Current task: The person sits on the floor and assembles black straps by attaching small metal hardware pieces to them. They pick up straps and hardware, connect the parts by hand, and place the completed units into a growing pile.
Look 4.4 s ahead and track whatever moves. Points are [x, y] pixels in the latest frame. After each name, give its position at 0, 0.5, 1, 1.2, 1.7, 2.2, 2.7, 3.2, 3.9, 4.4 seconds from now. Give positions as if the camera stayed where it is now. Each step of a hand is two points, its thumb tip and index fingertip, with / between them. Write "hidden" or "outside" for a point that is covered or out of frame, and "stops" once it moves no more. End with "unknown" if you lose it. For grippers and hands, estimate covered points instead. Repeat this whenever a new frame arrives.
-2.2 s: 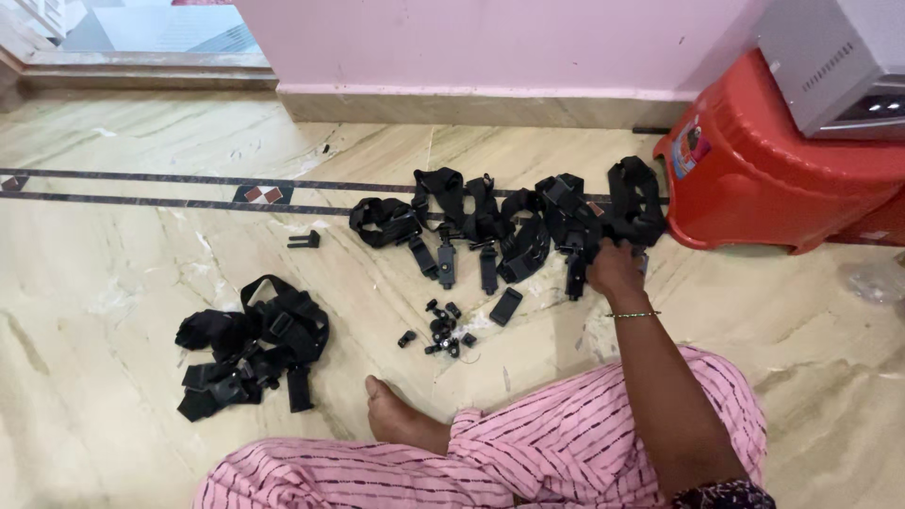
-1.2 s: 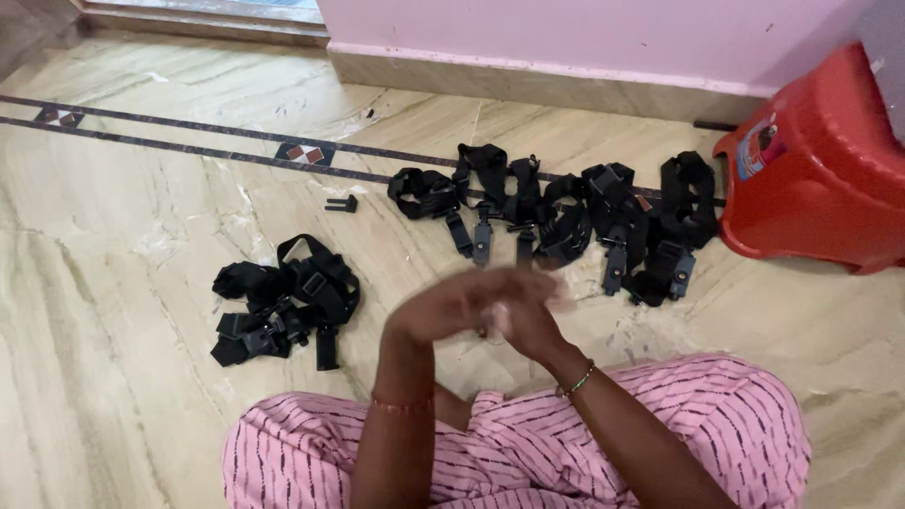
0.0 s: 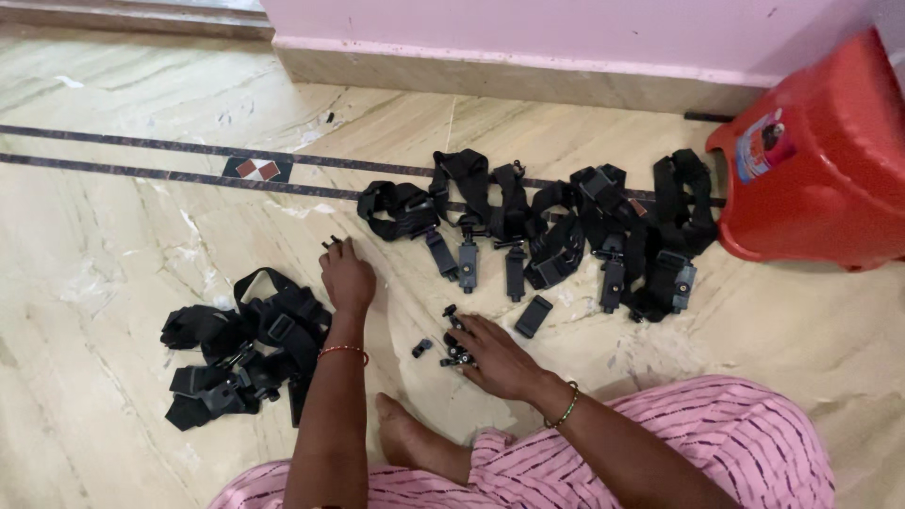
small black buckle clip: [334, 246] [421, 323] [450, 478] stops
black phone clamp: [533, 317] [533, 317] [534, 313] [521, 311] [523, 312] [504, 317] [497, 315] [488, 324] [424, 308] [424, 308]
black head strap with mount: [293, 329] [293, 329] [293, 329] [293, 329] [293, 329] [293, 329] [293, 329] [293, 329] [312, 314] [406, 285]
bunch of small black screws: [454, 341] [454, 341] [454, 341] [454, 341] [454, 341] [454, 341] [516, 378] [503, 384] stops
left hand: [360, 260]/[351, 237] [422, 308]/[424, 291] [451, 331]/[459, 309] [455, 333]/[466, 312] [458, 321]/[467, 317] [424, 321]/[404, 308] [518, 363]/[507, 328] [426, 322]/[428, 314] [293, 306]/[276, 288] [383, 285]/[367, 251]
right hand: [464, 372]/[452, 329] [483, 334]/[473, 322] [526, 335]/[522, 326] [529, 336]/[519, 326] [528, 338]/[517, 321] [505, 334]/[500, 320] [505, 334]/[500, 316] [490, 345]/[486, 328] [483, 343]/[472, 333] [469, 357]/[473, 303]

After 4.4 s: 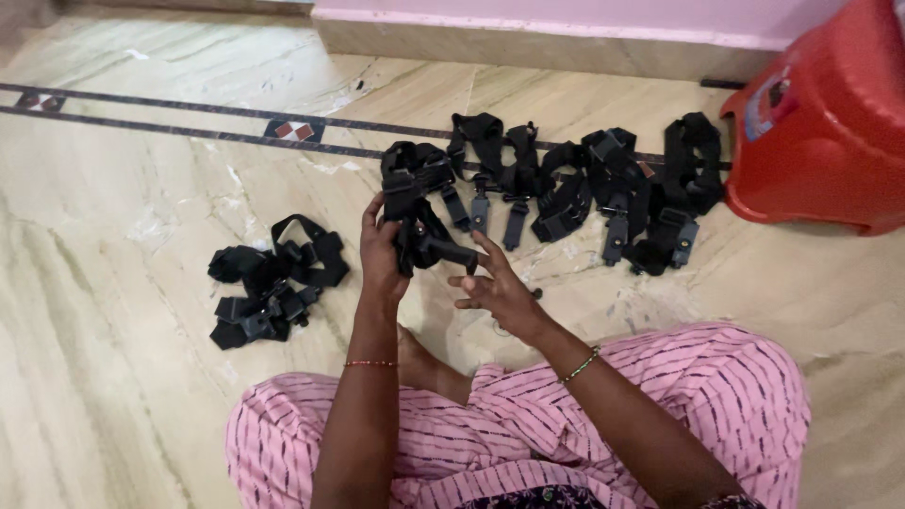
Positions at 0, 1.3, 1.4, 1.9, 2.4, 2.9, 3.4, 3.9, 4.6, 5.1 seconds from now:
black head strap with mount: [419, 223] [578, 182] [583, 176] stops
black head strap with mount: [308, 259] [308, 259] [308, 259] [298, 267] [371, 232] [475, 253] [443, 242] [544, 147] [550, 155] [550, 155]
black head strap with mount: [250, 271] [250, 271] [250, 271] [250, 271] [250, 271] [250, 271] [250, 271] [250, 271] [250, 271] [315, 260]
left hand: [399, 223]/[385, 194] [385, 254]/[368, 241] [379, 259]/[358, 247] [348, 287]/[332, 279] [318, 219]/[321, 214] [428, 208]/[432, 206] [369, 230]/[376, 222] [371, 231]/[381, 220] [338, 284]/[305, 290] [375, 293]/[358, 285]
right hand: [470, 279]/[477, 237] [566, 234]/[575, 226] [560, 235]/[564, 224] [539, 238]/[541, 230] [530, 242]/[526, 236] [465, 317]/[446, 286] [483, 257]/[481, 265] [544, 191]/[558, 169] [534, 237]/[536, 231] [521, 244]/[519, 238]

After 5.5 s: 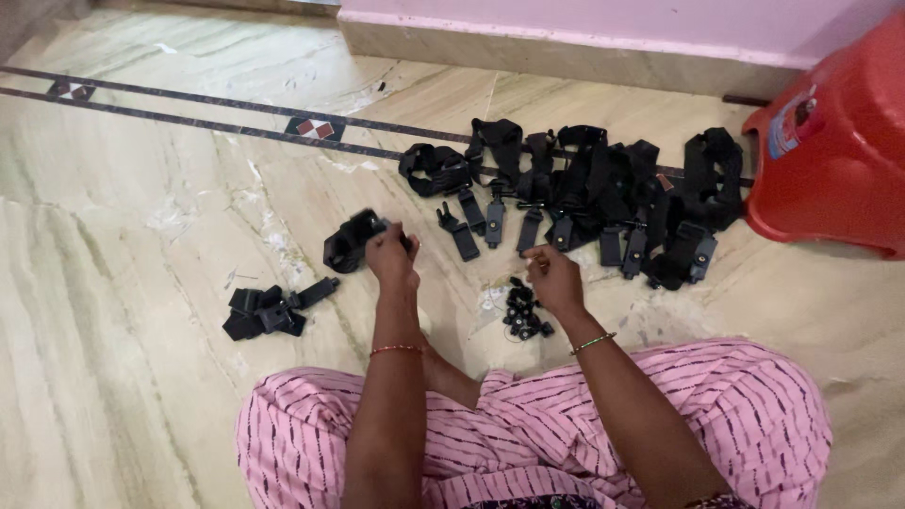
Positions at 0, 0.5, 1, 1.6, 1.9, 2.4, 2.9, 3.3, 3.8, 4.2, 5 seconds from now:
black head strap with mount: [359, 240] [434, 57] [493, 147] stops
black head strap with mount: [264, 312] [264, 312] [264, 312] [282, 298] [342, 296] [445, 250] [466, 281] [484, 287] [482, 261] [491, 233] [488, 233]
left hand: [396, 222]/[392, 231] [471, 102]/[457, 119] [504, 223]/[480, 212] [350, 269]/[340, 262] [391, 228]/[371, 214] [396, 189]/[415, 173] [461, 237]/[469, 228] [491, 250]/[505, 245] [496, 262]/[502, 216] [500, 250]/[497, 209] [487, 253]/[486, 216]
right hand: [530, 261]/[528, 254] [513, 286]/[513, 268] [512, 283]/[512, 269] [517, 293]/[515, 279] [523, 282]/[519, 271] [491, 273]/[509, 235] [502, 265]/[515, 222] [524, 251]/[524, 230] [546, 240]/[544, 219] [549, 235]/[548, 220] [554, 235]/[554, 220]

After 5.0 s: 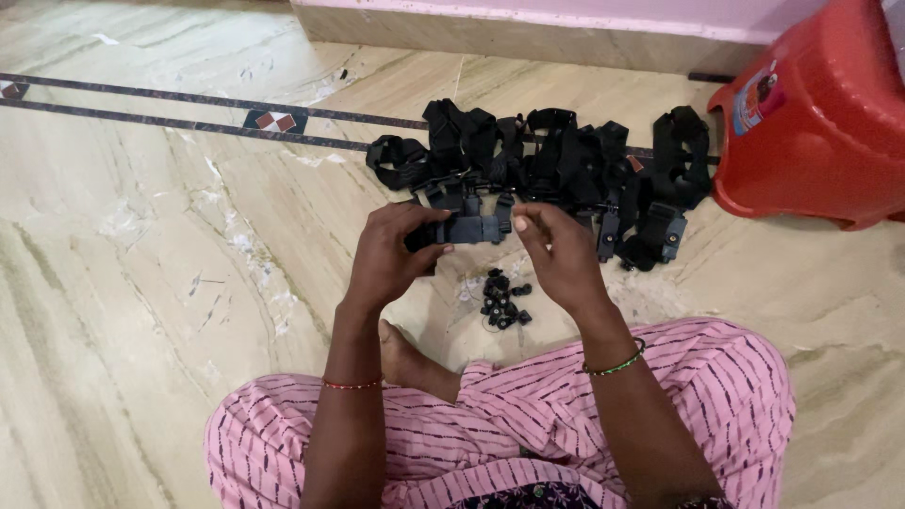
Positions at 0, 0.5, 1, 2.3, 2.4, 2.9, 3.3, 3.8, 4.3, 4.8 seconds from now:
black head strap with mount: [450, 232] [451, 233] [450, 235] [454, 233] [455, 233] [452, 235] [453, 236] [440, 265] [456, 252] [468, 249]
left hand: [451, 252]/[446, 215] [451, 254]/[445, 217] [449, 255]/[447, 220] [449, 255]/[444, 218] [450, 256]/[445, 220] [448, 256]/[444, 220] [446, 255]/[441, 220] [453, 268]/[450, 231] [457, 266]/[456, 233] [470, 267]/[466, 226]
right hand: [516, 228]/[516, 212] [510, 235]/[510, 228] [511, 242]/[510, 225] [513, 240]/[509, 222] [508, 231]/[508, 216] [507, 244]/[507, 223] [510, 239]/[511, 222] [527, 236]/[542, 234] [535, 215]/[538, 217] [529, 222]/[540, 208]

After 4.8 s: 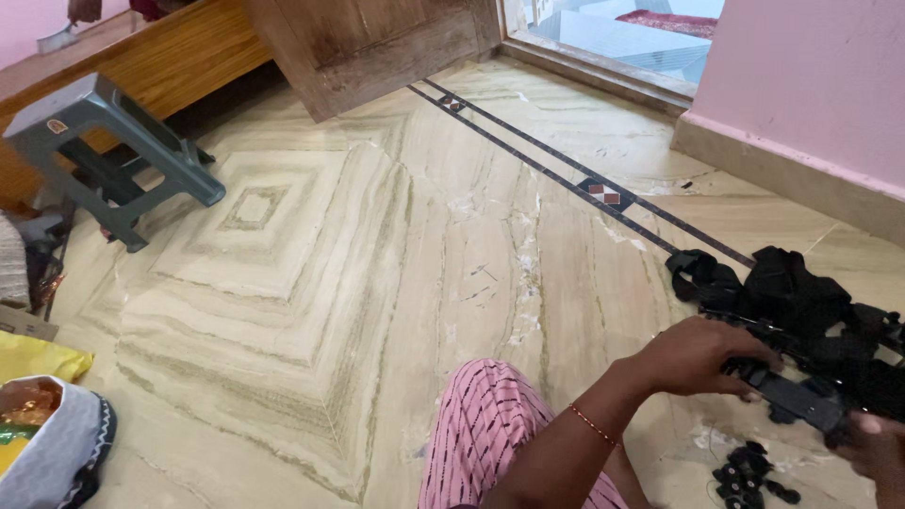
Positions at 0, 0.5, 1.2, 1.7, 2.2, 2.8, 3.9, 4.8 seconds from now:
black head strap with mount: [775, 389] [766, 389] [772, 392] [748, 376] [750, 373] [751, 372] [754, 374] [717, 392]
left hand: [758, 405]/[777, 366] [747, 400]/[773, 366] [754, 406]/[779, 371] [744, 393]/[766, 359] [738, 386]/[757, 355] [735, 385]/[756, 354] [738, 386]/[757, 355] [705, 401]/[728, 376]
right hand: [829, 410]/[851, 404] [843, 425]/[860, 425] [837, 449]/[861, 441] [819, 422]/[816, 415] [808, 420]/[825, 419] [834, 413]/[836, 403] [848, 408]/[832, 417] [770, 429]/[789, 423]

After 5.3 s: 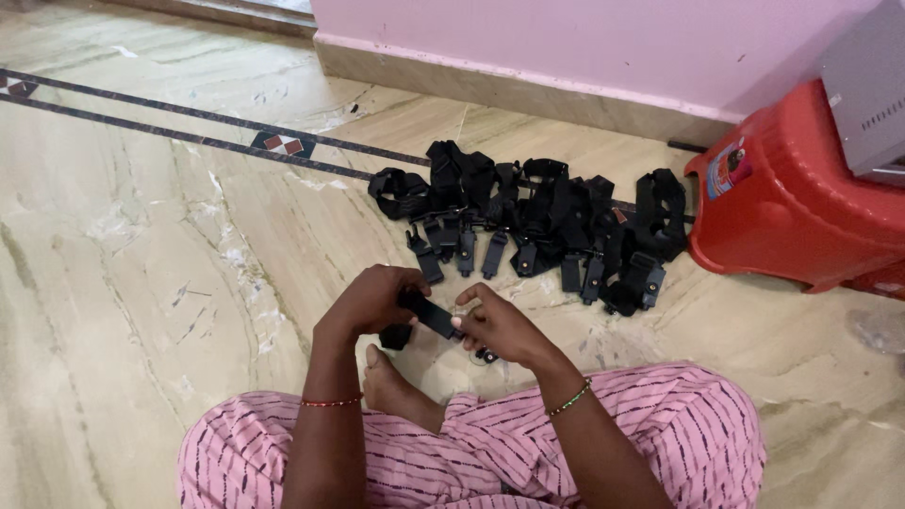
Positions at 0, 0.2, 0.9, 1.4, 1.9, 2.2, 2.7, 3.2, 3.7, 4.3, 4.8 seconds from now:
black phone clamp: [430, 266] [430, 266] [430, 266] [430, 266] [430, 266] [430, 266] [443, 280] [444, 281] [447, 292] stops
black head strap with mount: [420, 314] [417, 314] [407, 288] [350, 153] [367, 208] stops
left hand: [411, 323]/[423, 292] [414, 315]/[422, 288] [368, 267]/[373, 277] [356, 201]/[348, 197] [405, 267]/[384, 267] [407, 262]/[388, 252] [439, 289]/[432, 268] [445, 283]/[437, 274] [450, 290]/[436, 293] [447, 296]/[441, 285] [494, 328]/[494, 320]
right hand: [454, 323]/[460, 309] [446, 318]/[447, 313] [427, 336]/[422, 331] [422, 351]/[423, 344] [418, 365]/[420, 358] [418, 368]/[419, 358] [419, 371]/[419, 362] [423, 378]/[420, 366] [524, 310]/[526, 301] [509, 336]/[511, 335] [537, 316]/[531, 312]

